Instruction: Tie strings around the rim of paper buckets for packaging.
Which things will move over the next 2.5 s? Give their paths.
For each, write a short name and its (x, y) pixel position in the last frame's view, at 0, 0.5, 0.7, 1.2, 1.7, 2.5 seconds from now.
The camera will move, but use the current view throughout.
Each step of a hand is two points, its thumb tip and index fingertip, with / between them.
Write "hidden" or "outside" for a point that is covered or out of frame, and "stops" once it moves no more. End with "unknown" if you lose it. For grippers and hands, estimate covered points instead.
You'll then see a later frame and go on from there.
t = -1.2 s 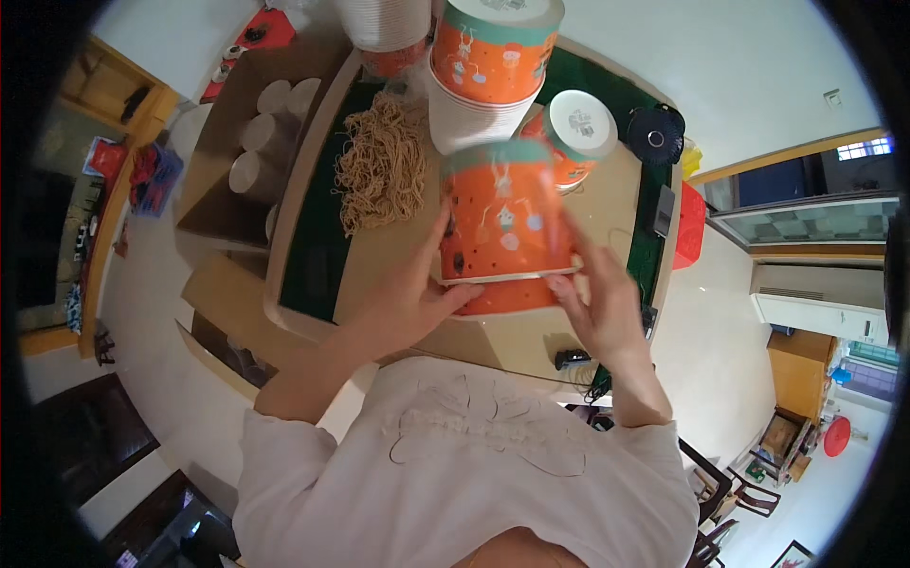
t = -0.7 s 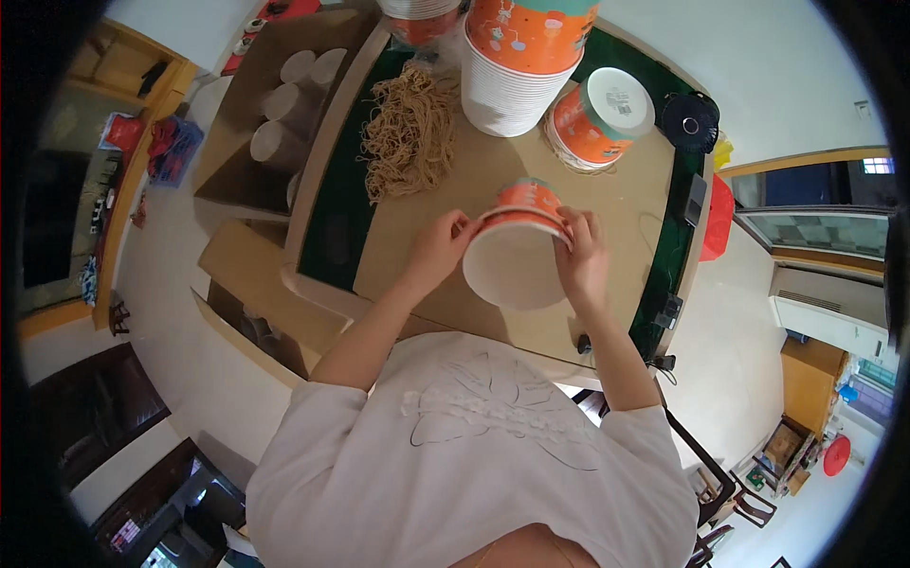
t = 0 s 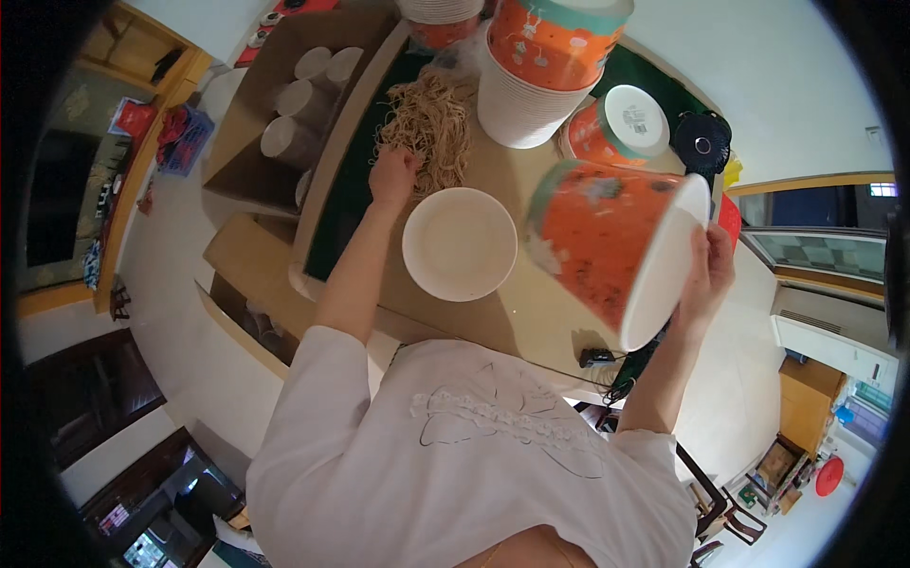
thin tan string: hidden (421, 128) (561, 228) (581, 325) (590, 311) (613, 308)
left hand: (413, 159)/(407, 158) (418, 86)/(419, 87) (546, 208)/(544, 202) (507, 351)/(504, 347) (527, 332)/(530, 328) (614, 305)/(607, 302)
right hand: (694, 229)/(691, 225) (653, 251)/(655, 248) (610, 254)/(587, 248) (667, 270)/(656, 279) (632, 309)/(620, 313) (614, 313)/(614, 312)

